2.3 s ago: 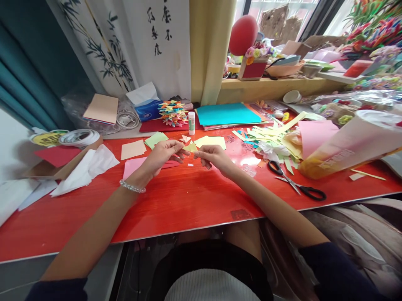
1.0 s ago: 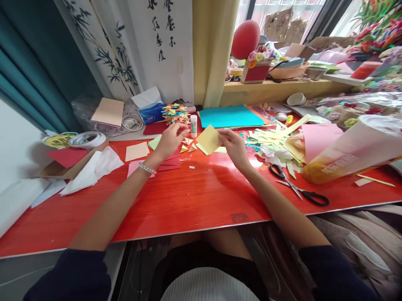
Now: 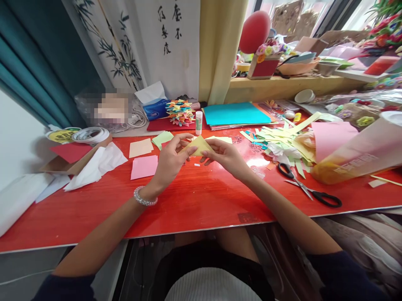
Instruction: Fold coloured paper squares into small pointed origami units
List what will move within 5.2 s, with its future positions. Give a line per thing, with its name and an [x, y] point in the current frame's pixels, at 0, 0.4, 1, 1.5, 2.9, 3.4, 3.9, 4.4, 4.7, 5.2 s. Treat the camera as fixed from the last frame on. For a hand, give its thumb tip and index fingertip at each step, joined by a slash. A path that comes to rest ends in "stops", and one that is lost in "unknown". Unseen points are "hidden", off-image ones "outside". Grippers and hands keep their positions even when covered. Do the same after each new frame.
yellow paper square: [200, 146] [199, 155] [201, 150] [202, 157] [205, 160] [200, 155] [200, 153] [206, 169] [205, 169] [203, 171]
left hand: [197, 147]/[194, 138] [193, 148]/[192, 134] [191, 152]/[201, 141] [197, 145]/[196, 136] [202, 151]/[200, 150] [195, 146]/[193, 149] [198, 149]/[194, 156] [206, 162]/[202, 166] [207, 163]/[200, 169] [203, 157]/[204, 157]
right hand: [201, 152]/[198, 146] [203, 147]/[198, 155] [204, 144]/[197, 150] [201, 148]/[198, 156] [203, 147]/[204, 158] [198, 155]/[199, 160] [199, 153]/[200, 158] [198, 157]/[199, 153] [203, 152]/[207, 156] [201, 155]/[205, 158]

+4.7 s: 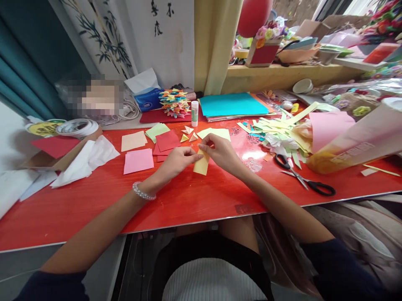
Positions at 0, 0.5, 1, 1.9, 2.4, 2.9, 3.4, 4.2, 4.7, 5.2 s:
yellow paper square: [202, 161] [200, 163] [205, 156] [201, 150] [202, 148] [197, 156] [201, 155] [201, 159] [203, 161] [202, 163]
left hand: [204, 155]/[197, 162] [200, 149]/[200, 149] [201, 154]/[198, 160] [196, 150]/[197, 141] [195, 146]/[199, 146] [192, 144]/[195, 138] [191, 149]/[201, 141] [196, 145]/[199, 149] [203, 153]/[200, 157] [203, 153]/[198, 158]
right hand: [200, 144]/[204, 148] [197, 147]/[202, 150] [203, 140]/[209, 146] [203, 141]/[205, 147] [205, 133]/[211, 145] [200, 144]/[199, 148] [202, 140]/[201, 146] [200, 144]/[202, 151] [198, 144]/[202, 152] [197, 147]/[201, 155]

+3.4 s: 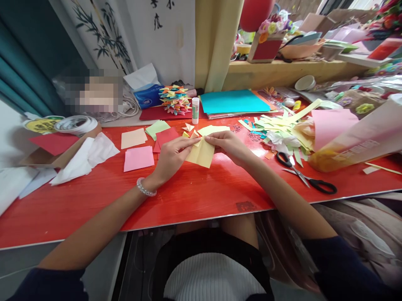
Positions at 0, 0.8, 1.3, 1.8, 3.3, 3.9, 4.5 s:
yellow paper square: [202, 152] [202, 156] [204, 159] [203, 160] [200, 156] stops
left hand: [192, 146]/[202, 139] [197, 142]/[200, 147] [204, 150]/[201, 155] [204, 151]/[199, 156] [198, 143]/[195, 149] [197, 142]/[197, 145] [199, 149]/[198, 147]
right hand: [203, 137]/[201, 143] [201, 141]/[203, 148] [199, 142]/[203, 149] [198, 145]/[202, 152] [202, 139]/[202, 141] [197, 142]/[197, 139] [198, 148]/[203, 156]

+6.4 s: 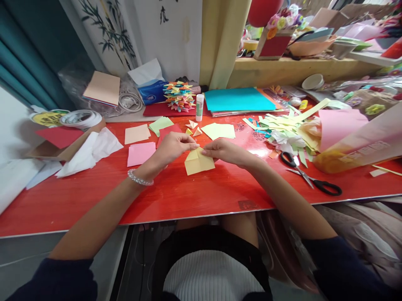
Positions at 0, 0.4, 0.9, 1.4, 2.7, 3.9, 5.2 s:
yellow paper square: [199, 161] [195, 152] [200, 152] [201, 153] [196, 156] [204, 138] [205, 137]
left hand: [202, 145]/[198, 149] [194, 137]/[191, 141] [203, 147]/[194, 153] [202, 148]/[193, 154] [194, 136]/[191, 141] [193, 133]/[188, 136] [206, 137]/[199, 146]
right hand: [197, 152]/[210, 160] [204, 140]/[200, 143] [200, 142]/[205, 152] [200, 144]/[206, 152] [201, 151]/[214, 158] [204, 136]/[197, 135] [202, 144]/[201, 132]

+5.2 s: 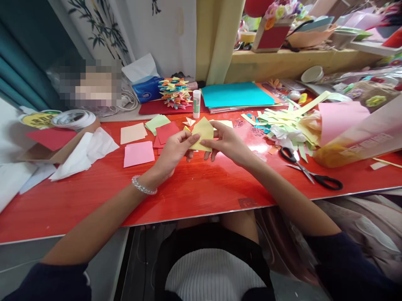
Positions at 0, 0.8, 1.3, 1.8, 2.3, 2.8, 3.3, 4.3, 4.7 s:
left hand: [203, 135]/[197, 145] [199, 132]/[196, 145] [200, 139]/[195, 146] [200, 139]/[192, 147] [199, 140]/[193, 144] [196, 136]/[191, 145] [193, 136]/[187, 143] [197, 134]/[197, 132] [194, 132]/[198, 126]
right hand: [199, 142]/[198, 130] [198, 143]/[198, 145] [197, 146]/[198, 146] [197, 143]/[198, 146] [197, 147]/[200, 148] [197, 149]/[199, 149] [203, 129]/[203, 137] [204, 133]/[201, 133] [210, 130]/[201, 125]

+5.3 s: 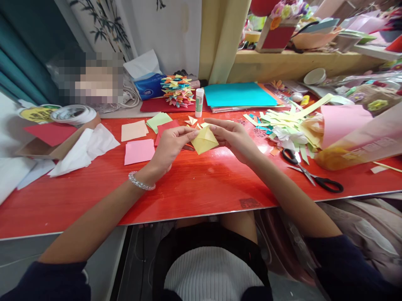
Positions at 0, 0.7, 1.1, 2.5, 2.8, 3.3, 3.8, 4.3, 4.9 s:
yellow paper square: [204, 140] [204, 144] [207, 140] [199, 151] [203, 138] [198, 142] [204, 134] [206, 137] [203, 138]
left hand: [201, 131]/[203, 133] [203, 133]/[204, 136] [207, 137]/[206, 135] [201, 136]/[200, 144] [204, 136]/[202, 140] [199, 133]/[197, 135] [206, 135]/[205, 133] [204, 132]/[206, 137] [203, 135]/[203, 138]
right hand: [210, 127]/[202, 125] [204, 135]/[206, 140] [208, 129]/[209, 135] [201, 141]/[200, 151] [205, 131]/[203, 141] [199, 141]/[200, 145] [205, 130]/[207, 136] [203, 136]/[209, 140] [201, 139]/[205, 142]

